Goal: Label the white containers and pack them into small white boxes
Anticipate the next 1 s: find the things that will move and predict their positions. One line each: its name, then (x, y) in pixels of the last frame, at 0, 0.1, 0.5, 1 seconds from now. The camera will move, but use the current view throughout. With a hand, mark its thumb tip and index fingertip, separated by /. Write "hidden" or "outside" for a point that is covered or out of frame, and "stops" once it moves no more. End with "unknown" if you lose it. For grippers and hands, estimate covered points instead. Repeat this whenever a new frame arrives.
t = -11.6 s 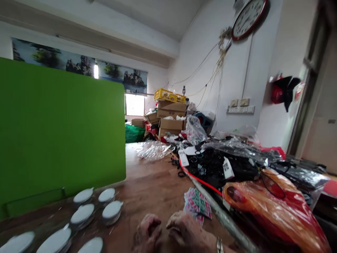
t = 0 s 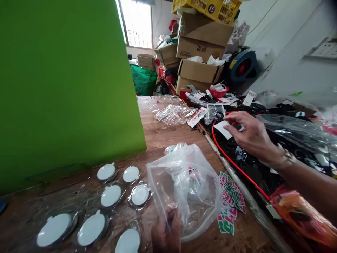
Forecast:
translucent zip bag: (185, 191) (188, 195) (197, 228) (205, 203)
left hand: (182, 212)/(180, 208) (182, 216)/(181, 211) (178, 240)/(180, 223) outside
right hand: (227, 130)/(224, 124) (221, 165)/(215, 162) (207, 201)/(203, 208) (192, 166)/(187, 162)

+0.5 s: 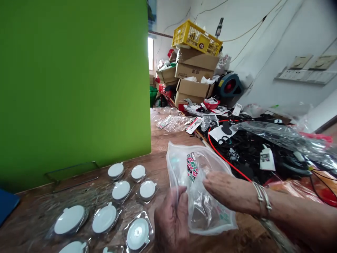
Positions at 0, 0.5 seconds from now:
left hand: (187, 194)/(186, 190) (191, 218)/(191, 217)
right hand: (206, 184)/(204, 191) (193, 162)/(188, 160)

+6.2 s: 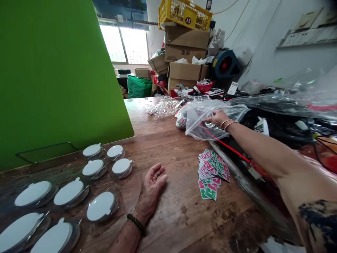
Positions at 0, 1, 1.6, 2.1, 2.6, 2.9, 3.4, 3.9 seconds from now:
bunch of teal ring stickers: hidden (178, 203) (172, 197) (176, 197) stops
round white container: (101, 207) (101, 207) (101, 207) (98, 216) (136, 237) (145, 237) stops
round white container: (53, 240) (53, 240) (53, 240) (53, 240) (53, 240) (53, 240) (92, 237) (136, 193)
pink and green label: hidden hidden hidden hidden (127, 239) (140, 223) (151, 221) (151, 221)
pink and green label: hidden hidden hidden hidden hidden hidden (202, 177) (137, 194)
left hand: (167, 174)/(161, 165) (159, 247)/(164, 238) (160, 249)/(164, 242) (96, 244)/(98, 218) (140, 252)/(136, 209) (121, 246)/(111, 211) outside/(90, 238) (137, 211)/(129, 188)

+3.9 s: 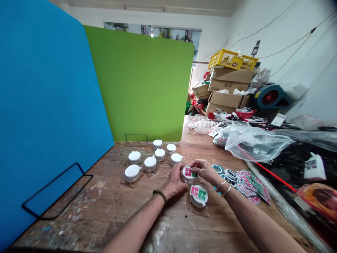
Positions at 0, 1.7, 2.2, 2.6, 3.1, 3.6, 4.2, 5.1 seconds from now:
bunch of teal ring stickers: (224, 174) (224, 174) (224, 174) (224, 174) (224, 174) (226, 171) (223, 163) (230, 165)
round white container: (199, 197) (199, 197) (199, 197) (199, 197) (199, 197) (199, 197) (205, 192) (218, 194)
round white container: (188, 174) (210, 174) stops
round white container: (176, 159) (176, 159) (176, 159) (192, 161) (202, 157) stops
round white container: (151, 164) (151, 163) (169, 173) (174, 173) (189, 170) stops
pink and green label: (191, 172) (210, 172) stops
pink and green label: hidden hidden (197, 160) (192, 159) (203, 155) stops
left hand: (189, 184)/(186, 167) (155, 166)/(151, 159) (173, 177)/(171, 168) (177, 181)/(175, 164) (191, 177)/(190, 161) (191, 206)/(194, 186) (198, 205)/(199, 182) (214, 211)/(211, 189)

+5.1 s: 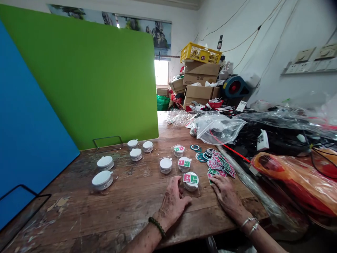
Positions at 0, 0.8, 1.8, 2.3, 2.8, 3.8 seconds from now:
round white container: (166, 165) (168, 162) (171, 156) stops
pink and green label: hidden (216, 182) (180, 182) (169, 154) (171, 153) (176, 153)
left hand: (187, 199)/(184, 179) (168, 171)/(165, 162) (177, 183)/(175, 184) (168, 155)/(166, 155) (169, 152)/(166, 153) (164, 214)/(162, 206)
right hand: (213, 184)/(209, 179) (217, 187)/(216, 185) (185, 175)/(185, 179) (207, 176)/(206, 173) (214, 178)/(213, 173) outside

